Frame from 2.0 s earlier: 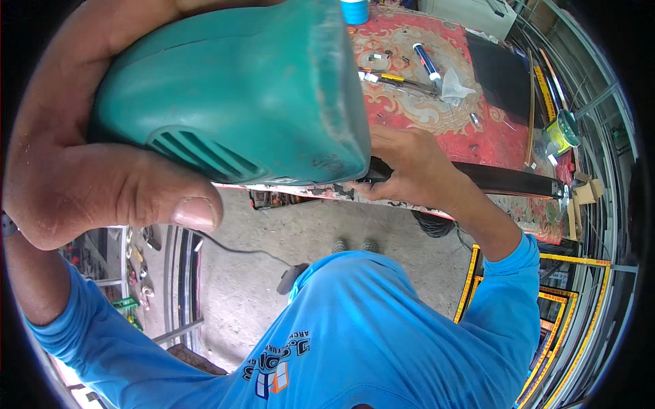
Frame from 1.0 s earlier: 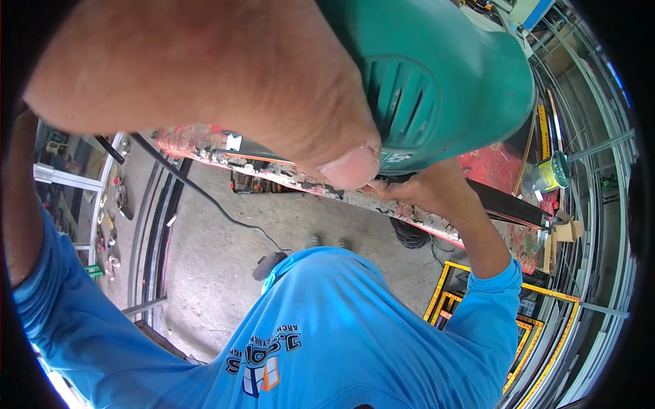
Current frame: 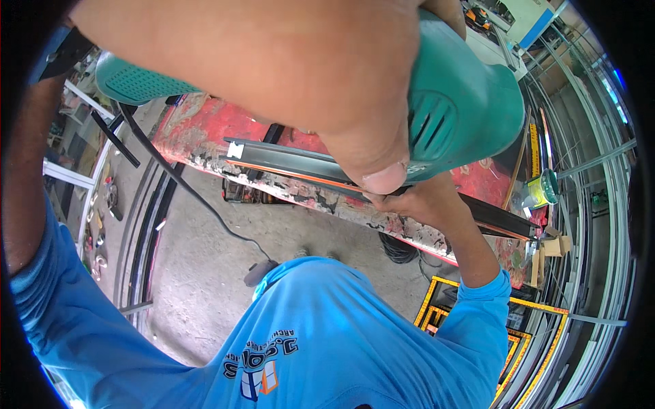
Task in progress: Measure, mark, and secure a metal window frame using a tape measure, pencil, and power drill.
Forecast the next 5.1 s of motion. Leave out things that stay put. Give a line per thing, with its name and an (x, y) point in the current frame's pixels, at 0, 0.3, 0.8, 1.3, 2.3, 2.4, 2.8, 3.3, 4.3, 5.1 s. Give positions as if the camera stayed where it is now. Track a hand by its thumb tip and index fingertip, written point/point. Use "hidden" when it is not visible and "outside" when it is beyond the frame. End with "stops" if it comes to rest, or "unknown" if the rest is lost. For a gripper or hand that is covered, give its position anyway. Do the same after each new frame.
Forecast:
green corded power drill: hidden hidden hidden (310, 48) (392, 68) (395, 68) (392, 63) (401, 54) (436, 52) (414, 35)
black metal window frame: (327, 172) (337, 174) (341, 174) (381, 171) (386, 175) (387, 175) (384, 177) (385, 170) (392, 147) (388, 145)
small black aluminium profile offcut: (394, 191) (384, 187) (383, 187) (404, 129) (403, 119) (404, 119) (402, 118) (405, 116) (423, 109) (418, 99)
right hand: (374, 200)/(370, 164) (373, 201)/(370, 164) (371, 197)/(371, 160) (396, 139)/(410, 123) (397, 128)/(414, 122) (397, 128)/(414, 122) (396, 126)/(414, 119) (399, 118)/(413, 117) (404, 107)/(425, 107) (404, 94)/(417, 99)

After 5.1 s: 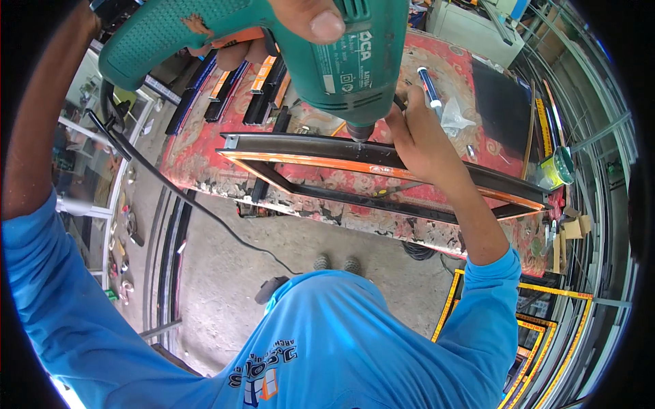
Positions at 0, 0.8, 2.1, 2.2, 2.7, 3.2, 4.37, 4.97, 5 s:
green corded power drill: (338, 51) (381, 70) (149, 76) (109, 118) (214, 157) (226, 156) stops
black metal window frame: (374, 158) (381, 155) (377, 138) (366, 138) (349, 145) (348, 165) (347, 217) stops
small black aluminium profile offcut: (399, 102) hidden (381, 80) (384, 81) (392, 118) (372, 166) (351, 221) (352, 226) (352, 226)
left hand: (389, 75)/(338, 49) (271, 124)/(364, 23) (81, 145)/(111, 80) (68, 183)/(101, 133) (230, 175)/(210, 152) (191, 132)/(179, 123) (325, 237)/(346, 197) stops
right hand: (380, 101)/(400, 101) (380, 96)/(400, 97) (379, 89)/(399, 85) (379, 89)/(398, 83) (386, 138)/(393, 108) (374, 188)/(375, 148) (361, 241)/(363, 201) stops

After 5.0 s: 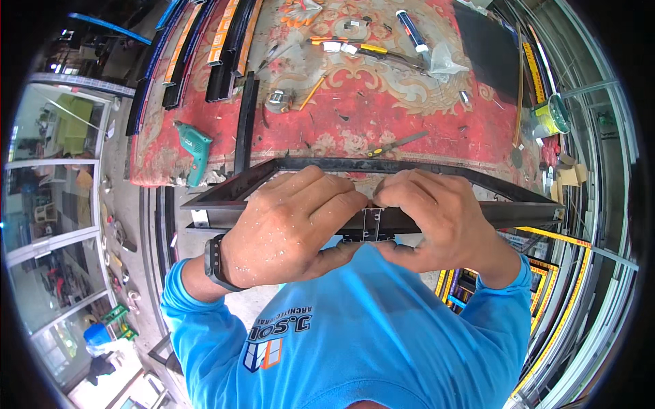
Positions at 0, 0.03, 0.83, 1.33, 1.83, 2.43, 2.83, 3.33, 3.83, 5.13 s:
green corded power drill: (195, 144) (195, 144) (195, 144) (195, 144) (195, 144) (195, 144) (195, 144) (195, 144) (193, 140) (179, 172)
black metal window frame: (363, 219) (364, 219) (361, 218) (375, 224) (376, 226) (376, 220) (378, 221) (349, 215) (347, 219) (346, 269)
small black aluminium profile offcut: (370, 225) (371, 226) (368, 225) (363, 231) (360, 233) (364, 226) (366, 225) (366, 223) (371, 232) (361, 285)
left hand: (340, 239)/(361, 199) (340, 239)/(360, 199) (335, 242)/(359, 199) (333, 243)/(355, 206) (331, 245)/(353, 209) (334, 241)/(352, 207) (337, 244)/(356, 196) (147, 150)/(137, 150) (211, 154)/(177, 142) (189, 189)/(173, 177)
right hand: (379, 235)/(384, 201) (380, 234)/(385, 201) (376, 239)/(380, 197) (373, 247)/(377, 204) (375, 243)/(378, 209) (375, 241)/(375, 202) (376, 241)/(376, 201) (379, 240)/(375, 194) (387, 235)/(379, 200) (371, 288)/(374, 257)

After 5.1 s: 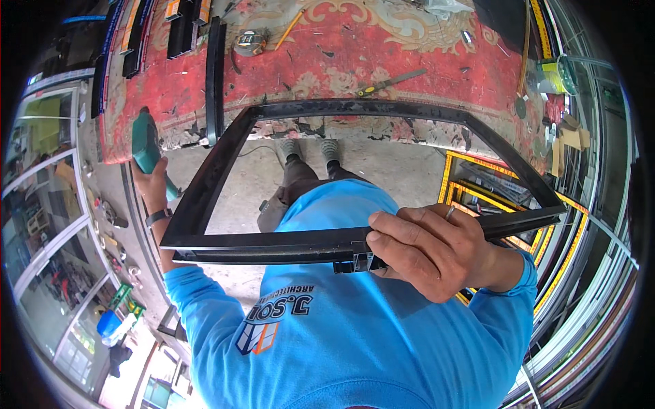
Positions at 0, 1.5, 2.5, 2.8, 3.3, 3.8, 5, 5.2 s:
green corded power drill: (146, 143) (132, 148) (127, 148) (130, 145) (127, 145) hidden (78, 303) (71, 309)
black metal window frame: (343, 243) (341, 230) (338, 189) (338, 188) (336, 185) (340, 152) (383, 118) (382, 117)
small black aluminium profile offcut: (361, 263) (361, 247) (356, 197) (356, 196) (354, 193) (366, 159) (346, 120) (344, 119)
left hand: (162, 158)/(144, 149) (150, 162)/(135, 153) stops
right hand: (373, 262)/(376, 232) (377, 242)/(380, 215) (377, 207)/(384, 167) (372, 212)/(383, 166) (377, 210)/(377, 164) (382, 182)/(386, 131) (364, 147)/(375, 100) (365, 140)/(375, 102)

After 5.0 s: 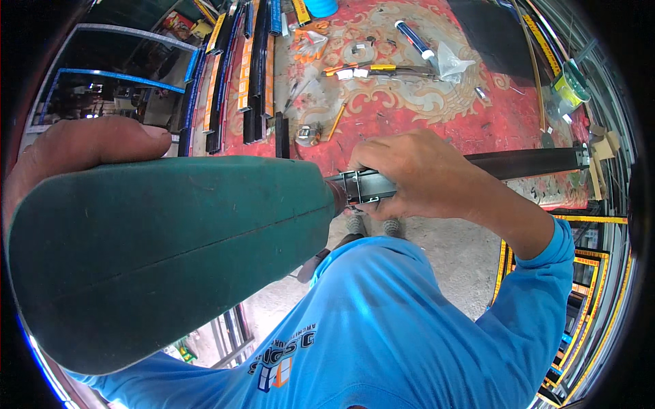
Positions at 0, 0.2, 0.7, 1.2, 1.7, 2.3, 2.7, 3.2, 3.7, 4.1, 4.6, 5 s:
green corded power drill: (184, 245) (181, 244) (180, 237) (182, 203) (183, 209) (202, 243) (201, 259) (202, 275) (204, 273) (203, 267) (207, 260) (199, 256)
left hand: (174, 280)/(149, 144) (163, 272)/(144, 132) (169, 282)/(145, 132) (186, 277)/(161, 126) (189, 279)/(160, 132) (205, 299)/(172, 145) (210, 305)/(173, 151) (215, 321)/(175, 163) (215, 321)/(177, 160) (205, 326)/(171, 157) (195, 342)/(177, 172) (197, 338)/(191, 129)

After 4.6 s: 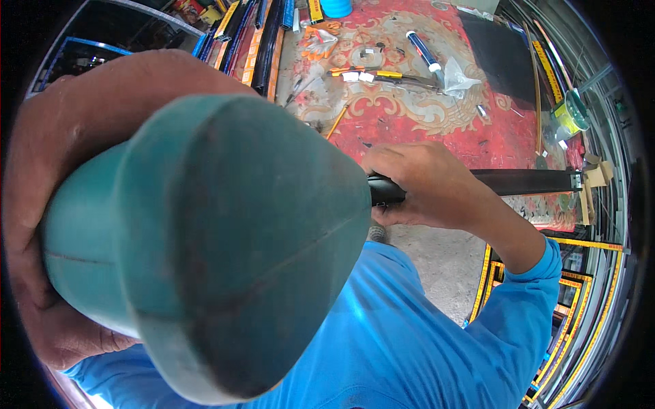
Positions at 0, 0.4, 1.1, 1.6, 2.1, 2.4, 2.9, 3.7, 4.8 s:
green corded power drill: (215, 245) (216, 239) (292, 124) (285, 108) (280, 90) (270, 78) (176, 106) (156, 221) (227, 281)
black metal window frame: (387, 190) (390, 189) (512, 181) (514, 177) (364, 194) (359, 182) (392, 173) (367, 199) (370, 213)
small black aluminium profile offcut: hidden hidden hidden hidden hidden hidden (370, 165) (380, 152) (372, 172)
left hand: (196, 339)/(188, 145) (220, 339)/(212, 100) (224, 312)/(233, 137) (217, 294)/(228, 130) (223, 262)/(232, 122) (203, 256)/(215, 122) (151, 225)/(155, 98) (186, 225)/(164, 134) (206, 271)/(165, 182)
right hand: (378, 209)/(375, 179) (375, 214)/(381, 178) (384, 201)/(374, 160) (384, 197)/(377, 157) (383, 183)/(375, 148) (379, 176)/(374, 142) (374, 186)/(373, 144) (372, 178)/(389, 129) (365, 195)/(384, 145)

